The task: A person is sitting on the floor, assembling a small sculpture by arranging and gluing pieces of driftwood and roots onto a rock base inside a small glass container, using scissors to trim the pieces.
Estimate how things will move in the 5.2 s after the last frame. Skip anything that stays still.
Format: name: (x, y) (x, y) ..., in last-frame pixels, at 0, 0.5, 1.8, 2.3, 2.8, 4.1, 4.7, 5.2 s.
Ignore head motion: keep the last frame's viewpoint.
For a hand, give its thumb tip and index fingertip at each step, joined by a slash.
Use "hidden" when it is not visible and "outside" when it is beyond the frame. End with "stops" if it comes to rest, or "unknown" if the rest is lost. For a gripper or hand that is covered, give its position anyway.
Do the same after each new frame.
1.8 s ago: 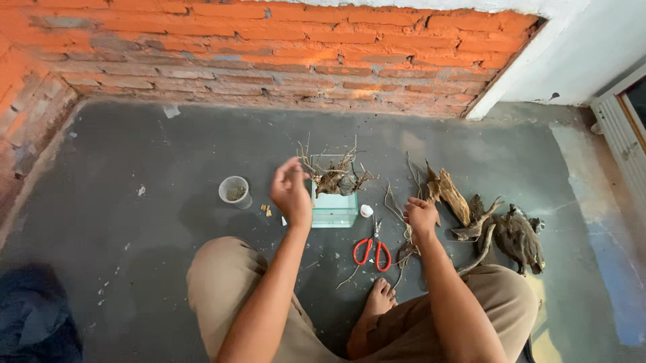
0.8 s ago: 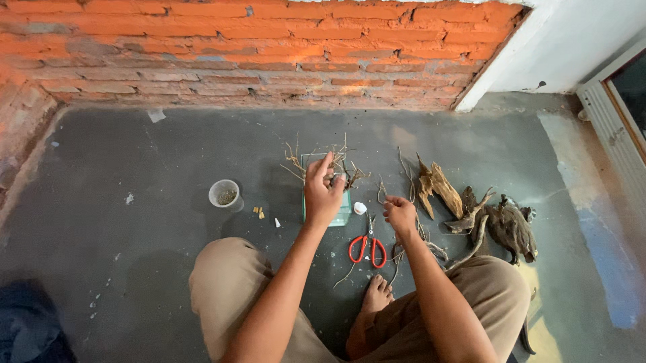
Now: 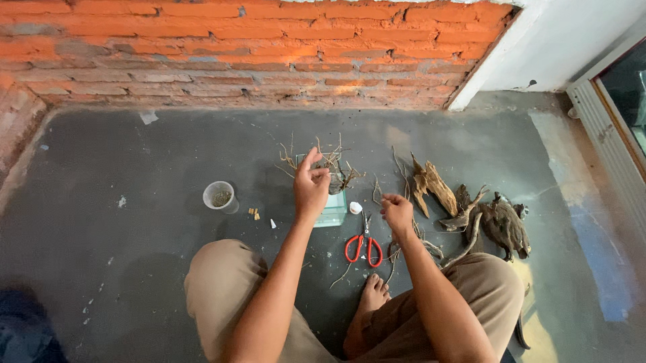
left hand: (327, 177)/(313, 149) (324, 176)/(320, 152) (327, 177)/(329, 163) (330, 178)/(330, 157) (332, 180)/(326, 155) (316, 177)/(309, 158) (298, 196)/(288, 184) (297, 198)/(289, 185)
right hand: (382, 201)/(383, 197) (353, 150)/(350, 137) (346, 151)/(338, 148) (344, 155)/(340, 151) (336, 137)/(335, 136) (346, 144)/(341, 140) (370, 186)/(368, 177) (321, 157)/(320, 152)

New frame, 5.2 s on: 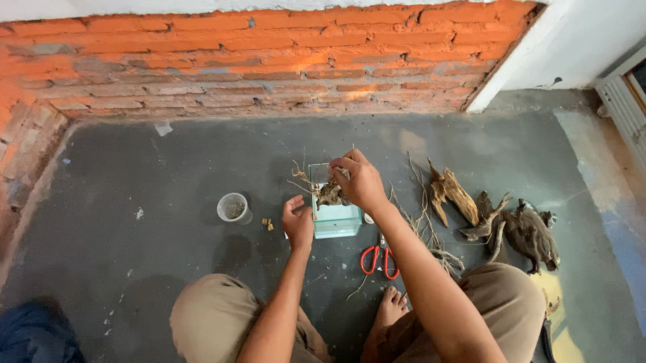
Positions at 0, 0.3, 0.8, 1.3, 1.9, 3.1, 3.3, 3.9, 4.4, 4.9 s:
left hand: (311, 213)/(302, 198) (311, 211)/(303, 197) (326, 210)/(304, 192) (330, 209)/(317, 194) (329, 222)/(325, 208) (327, 219)/(329, 199) (320, 202)/(321, 190) (325, 161)/(331, 154) (327, 157)/(332, 153) (311, 156)/(313, 150)
right hand: (334, 171)/(333, 166) (336, 166)/(336, 162) (375, 179)/(378, 167) (367, 202)/(372, 196) (351, 187)/(366, 169) (345, 192)/(339, 180) (347, 192)/(341, 181) (374, 197)/(371, 191) (372, 198)/(370, 193) (387, 245)/(390, 245)

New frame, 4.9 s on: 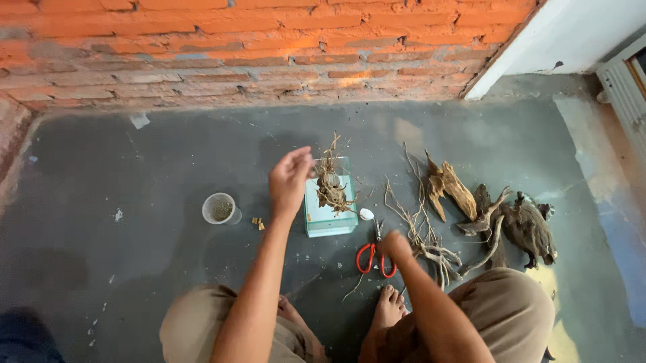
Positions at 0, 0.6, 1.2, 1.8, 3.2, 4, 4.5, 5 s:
driftwood, root and rock sculpture: (331, 188) (331, 188) (331, 188) (331, 188) (331, 188) (331, 189) (332, 191) (339, 253)
left hand: (309, 157)/(310, 150) (313, 185)/(308, 175) (309, 208)/(317, 178) (317, 155)/(315, 150) (280, 172)/(290, 176) (301, 179)/(311, 183) (293, 180)/(298, 180) (289, 262)/(322, 213)
right hand: (387, 240)/(389, 240) (381, 258)/(387, 261) (378, 265)/(383, 266) (379, 267)/(382, 269) (386, 229)/(386, 225) (336, 208)/(344, 192) (337, 208)/(349, 214) (357, 275)/(351, 254)

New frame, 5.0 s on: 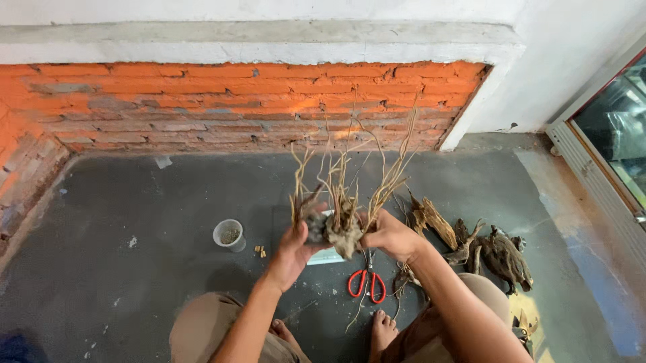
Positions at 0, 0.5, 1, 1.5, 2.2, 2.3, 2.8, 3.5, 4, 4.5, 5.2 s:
driftwood, root and rock sculpture: (337, 226) (345, 240) (332, 235) (330, 228) (336, 223) (337, 220) (329, 221) (328, 220) (331, 211) (334, 210) (339, 210)
left hand: (304, 222)/(325, 204) (337, 258)/(334, 224) (308, 257)/(308, 252) (314, 240)/(315, 217) (328, 237)/(311, 198) (315, 228)/(292, 195) (336, 244)/(319, 212) (333, 243)/(318, 211) (329, 228)/(322, 218) (329, 225)/(327, 219) (351, 242)/(336, 210)
right hand: (350, 250)/(346, 234) (376, 256)/(352, 239) (359, 250)/(355, 242) (357, 244)/(349, 239) (357, 244)/(343, 227) (354, 240)/(343, 229) (342, 238)/(331, 216) (343, 238)/(332, 217) (344, 235)/(338, 211) (343, 232)/(339, 208) (346, 228)/(342, 205)

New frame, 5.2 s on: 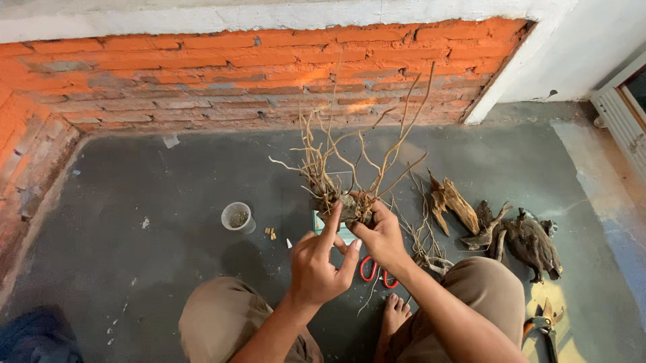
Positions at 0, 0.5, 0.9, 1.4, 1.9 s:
left hand: (356, 244)/(338, 209) (358, 244)/(346, 209) (355, 243)/(349, 214) (301, 225)/(305, 197) (314, 229)/(314, 208)
right hand: (351, 223)/(348, 197) (351, 225)/(350, 196) (351, 223)/(346, 206) (357, 229)/(366, 189) (360, 243)/(355, 208)

